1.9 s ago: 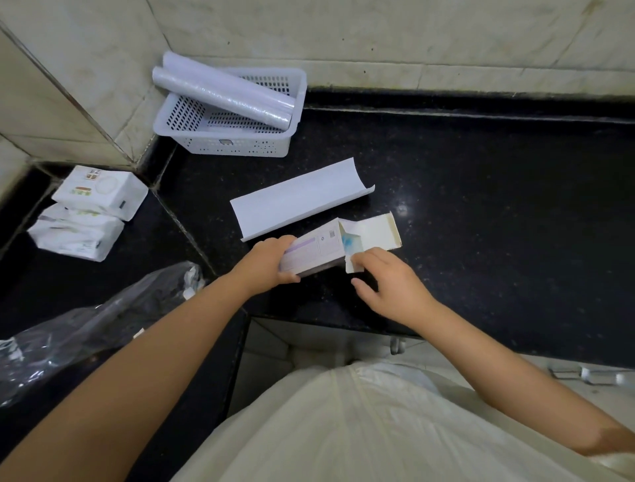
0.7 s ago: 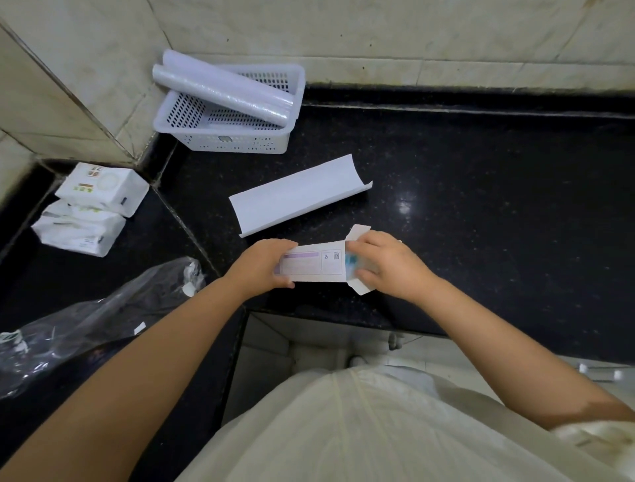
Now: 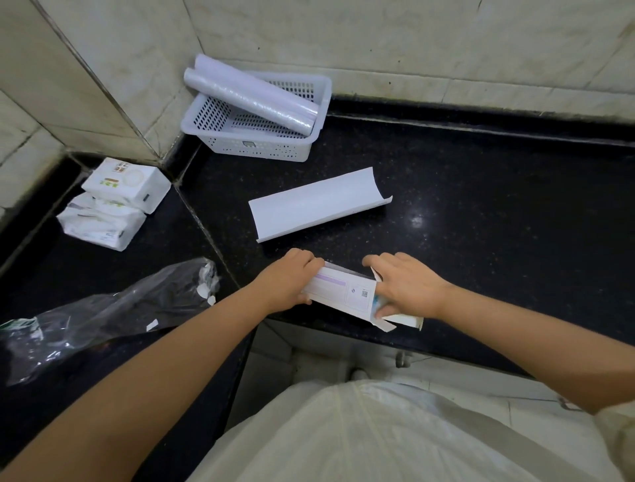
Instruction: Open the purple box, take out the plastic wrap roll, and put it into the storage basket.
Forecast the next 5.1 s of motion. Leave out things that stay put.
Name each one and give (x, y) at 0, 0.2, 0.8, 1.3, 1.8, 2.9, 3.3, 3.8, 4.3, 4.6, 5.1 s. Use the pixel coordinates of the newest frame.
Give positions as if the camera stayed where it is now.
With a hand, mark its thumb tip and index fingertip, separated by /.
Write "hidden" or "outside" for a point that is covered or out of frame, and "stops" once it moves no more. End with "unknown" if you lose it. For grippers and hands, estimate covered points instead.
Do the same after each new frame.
purple and white cardboard box: (339, 290) (341, 294) (345, 272) (350, 276) (345, 269) (332, 232) hidden hidden hidden hidden hidden
small plastic wrap roll with blue stripe: (378, 302) (382, 297) (392, 282) (402, 294) (401, 279) (295, 158) (276, 108) (275, 109) (255, 135) (244, 150) hidden
small plastic wrap roll with blue stripe: hidden hidden hidden hidden hidden (242, 101) (243, 121) (245, 136) (225, 118) (238, 125) (246, 121)
left hand: (313, 296)/(324, 257) (315, 295)/(327, 256) (320, 285)/(322, 247) (323, 286)/(327, 247) (317, 281)/(321, 240) (287, 165)/(279, 146) (236, 98)/(243, 105) (237, 136)/(242, 141) (206, 121)/(213, 126) (220, 126)/(228, 128) (231, 121)/(241, 120)
right hand: (380, 318)/(381, 288) (380, 341)/(376, 302) (419, 300)/(411, 289) (399, 320)/(395, 278) (424, 296)/(417, 273) (326, 164)/(299, 131) (304, 117)/(295, 101) (299, 117)/(296, 104) (257, 145)/(251, 132) (266, 154)/(259, 145) (291, 126)/(288, 127)

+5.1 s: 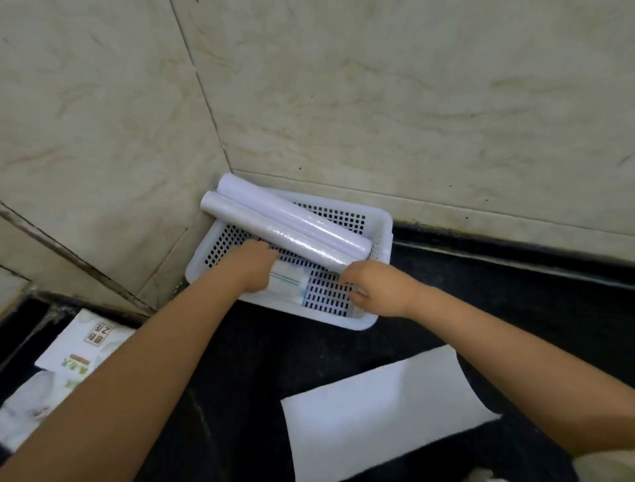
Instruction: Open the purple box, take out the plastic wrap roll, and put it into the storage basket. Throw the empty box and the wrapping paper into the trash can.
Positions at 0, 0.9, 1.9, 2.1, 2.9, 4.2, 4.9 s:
small plastic wrap roll with blue stripe: (284, 279) (292, 335) hidden hidden hidden hidden hidden
curled white paper sheet: (382, 415) (377, 397) (156, 459) outside hidden hidden hidden
left hand: (261, 267)/(272, 258) outside outside outside unknown
right hand: (349, 291)/(340, 283) (470, 435)/(467, 433) outside outside unknown

